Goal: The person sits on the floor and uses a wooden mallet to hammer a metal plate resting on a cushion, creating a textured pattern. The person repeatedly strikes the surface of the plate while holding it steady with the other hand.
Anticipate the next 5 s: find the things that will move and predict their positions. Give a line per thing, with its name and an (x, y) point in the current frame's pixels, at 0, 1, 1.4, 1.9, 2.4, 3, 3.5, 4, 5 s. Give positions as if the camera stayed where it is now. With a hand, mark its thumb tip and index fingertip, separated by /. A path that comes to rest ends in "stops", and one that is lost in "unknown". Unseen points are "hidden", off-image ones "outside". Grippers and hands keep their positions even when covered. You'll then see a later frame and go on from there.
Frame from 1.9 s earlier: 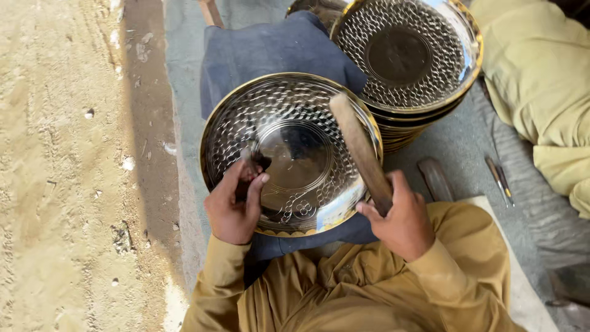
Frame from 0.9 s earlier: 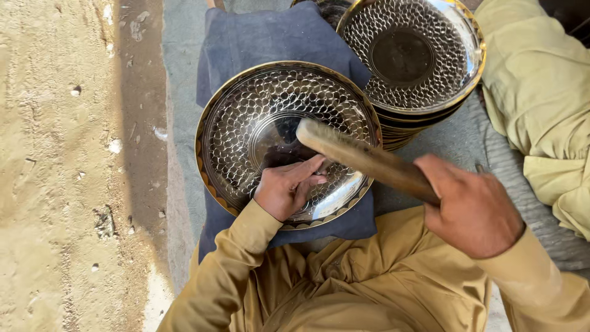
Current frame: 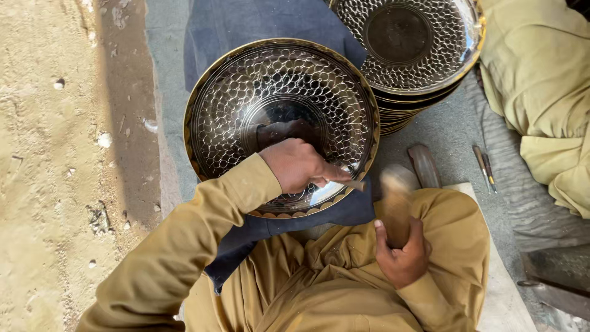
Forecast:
wooden mallet stick: (397, 210) (371, 157) (375, 163) (395, 200) (417, 164) (353, 142) (363, 175) (375, 203) (359, 139)
small metal punch: (348, 183) (325, 165) (315, 158) (342, 179) (326, 155) (294, 152) (314, 170) (332, 187) (288, 162)
left hand: (321, 179)/(352, 178) (302, 168)/(295, 152) (309, 175)/(316, 154) (321, 182)/(352, 183) (315, 172)/(326, 145) (299, 169)/(293, 146) (302, 177)/(308, 155) (299, 183)/(335, 179) (292, 174)/(290, 154)
right hand: (379, 222)/(399, 217) (410, 173)/(396, 147) (406, 203)/(412, 167) (378, 219)/(396, 212) (409, 199)/(430, 182) (406, 175)/(402, 142) (414, 210)/(409, 176) (371, 227)/(383, 218) (395, 185)/(398, 150)

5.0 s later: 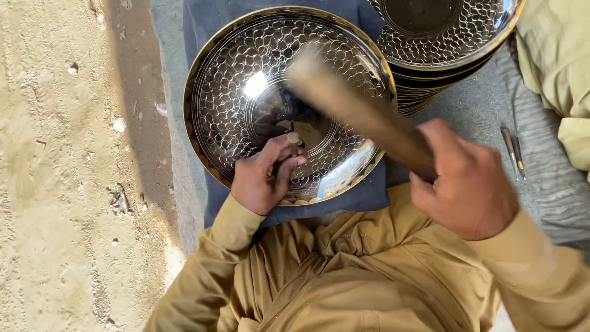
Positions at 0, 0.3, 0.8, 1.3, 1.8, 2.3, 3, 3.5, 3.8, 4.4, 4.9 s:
wooden mallet stick: (371, 118) (357, 139) (372, 179) (417, 167) (365, 163) (328, 98) (344, 142) (369, 168) (357, 184) (408, 133) (349, 148)
small metal punch: (294, 146) (299, 152) (329, 161) (313, 140) (291, 143) (270, 146) (294, 157) (311, 164) (321, 169) (300, 149) hidden
left hand: (300, 159)/(296, 137) (294, 165)/(298, 144) (308, 166)/(336, 152) (304, 161)/(316, 133) (290, 162)/(310, 139) (283, 158)/(270, 137) (292, 160)/(293, 137) (302, 165)/(315, 145) (309, 175)/(333, 160) (279, 164)/(299, 137) (282, 160)/(269, 154)
right hand: (412, 169)/(416, 129) (418, 173)/(407, 137) (381, 213)/(393, 198) (392, 203)/(417, 197) (403, 204)/(407, 175) (400, 139)/(391, 91) (392, 176)/(387, 139) (391, 209)/(399, 186) (367, 218)/(379, 203) (403, 177)/(424, 155) (389, 163)/(371, 133)

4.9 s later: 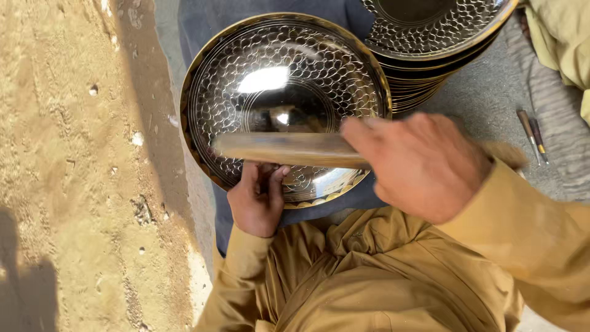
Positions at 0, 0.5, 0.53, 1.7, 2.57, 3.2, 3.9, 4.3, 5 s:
wooden mallet stick: (346, 150) (335, 140) (359, 142) (360, 191) (300, 132) (312, 145) (340, 144) (369, 158) (385, 164)
small metal punch: hidden hidden hidden hidden (256, 166) (246, 186) (280, 172) (300, 163) (272, 172)
left hand: (282, 168)/(268, 162) (278, 172)/(261, 170) (278, 172)/(262, 169) (299, 183)/(321, 166) (278, 176)/(263, 165) (274, 183)/(255, 181) (286, 180)/(273, 170) (301, 182)/(305, 157) (293, 183)/(278, 165)
right hand: (388, 163)/(366, 134) (336, 129)/(336, 119) (341, 133)/(340, 119) (385, 229)/(392, 203) (370, 150)/(355, 129) (320, 132)/(316, 113) (343, 144)/(345, 127) (406, 197)/(411, 161) (389, 210)/(406, 188)

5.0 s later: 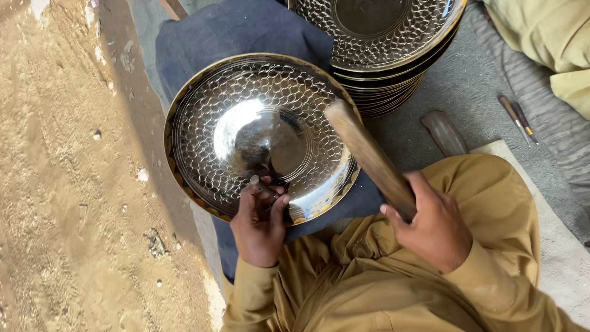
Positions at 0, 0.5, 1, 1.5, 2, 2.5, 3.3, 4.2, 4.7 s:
wooden mallet stick: (373, 163) (339, 148) (354, 157) (387, 191) (377, 193) (276, 135) (397, 176) (376, 148) (315, 132)
small metal punch: (263, 186) (280, 181) (296, 176) (308, 186) (313, 178) (249, 194) (320, 178) (312, 172) (264, 186)
left hand: (285, 195)/(267, 179) (284, 194)/(264, 188) (297, 195)/(299, 168) (300, 197)/(320, 176) (295, 190)/(312, 167) (273, 193)/(254, 192) (314, 194)/(326, 166) (305, 189)/(311, 164) (288, 190)/(274, 191)
right hand: (384, 208)/(398, 185) (342, 159)/(334, 145) (408, 195)/(400, 158) (398, 222)/(410, 209) (398, 232)/(403, 212) (334, 153)/(314, 117) (405, 217)/(420, 191) (402, 193)/(409, 164) (370, 150)/(348, 114)

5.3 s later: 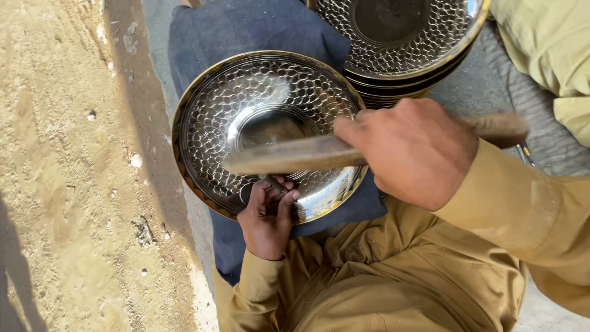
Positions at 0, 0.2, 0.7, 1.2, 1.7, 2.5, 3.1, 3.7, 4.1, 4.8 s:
wooden mallet stick: (355, 148) (363, 153) (409, 188) (389, 193) (350, 142) (384, 150) (437, 197) (362, 152) (350, 157) (369, 148)
small metal punch: (273, 183) (296, 172) (332, 182) (331, 182) (287, 176) (288, 177) (340, 184) (298, 166) (282, 177) (260, 192)
left hand: (292, 192)/(280, 181) (302, 191)/(301, 171) (311, 196)/(336, 177) (313, 197)/(333, 173) (299, 188)/(290, 168) (298, 185)/(285, 171) (310, 191)/(342, 175) (295, 188)/(297, 165) (288, 190)/(268, 185) (284, 188)/(264, 181)
right hand: (378, 152)/(358, 132) (415, 189)/(398, 145) (413, 231)/(427, 206) (416, 231)/(417, 205) (410, 178)/(397, 139) (411, 164)/(389, 134) (417, 218)/(442, 203) (417, 195)/(408, 163) (337, 167)/(331, 151) (330, 150)/(322, 130)

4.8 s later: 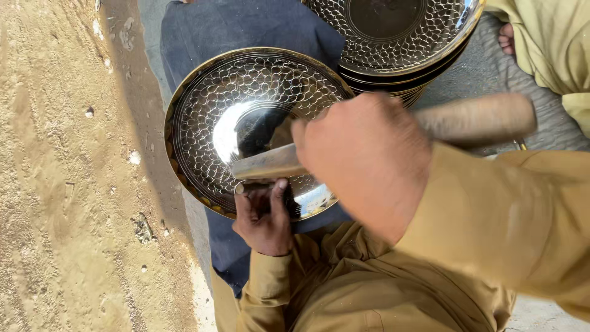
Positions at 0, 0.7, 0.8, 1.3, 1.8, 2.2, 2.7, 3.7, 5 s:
wooden mallet stick: (364, 143) (379, 191) (395, 173) (354, 149) (311, 139) (367, 143) (390, 66) (352, 141) (373, 163)
small metal punch: (254, 187) (309, 173) (317, 171) (283, 182) (251, 192) (210, 207) (228, 241) (249, 173) hidden
patterned metal plate with gold rim: (263, 134) (263, 134) (263, 134) (263, 134) (263, 134) (263, 134) (274, 141) (275, 143) (286, 135)
left hand: (278, 183)/(258, 177) (288, 183)/(320, 164) (286, 182)/(315, 161) (282, 178)/(271, 176) (278, 184)/(256, 181) (240, 201)/(212, 189) (244, 245)/(218, 223) (266, 188)/(251, 166) (290, 186)/(270, 179)
right hand: (324, 144)/(316, 124) (412, 219)/(413, 193) (413, 203)/(420, 183) (371, 152)/(354, 133) (285, 145)/(286, 120) (383, 165)/(364, 124) (369, 131)/(383, 110) (352, 188)/(385, 155) (351, 162)/(345, 148)

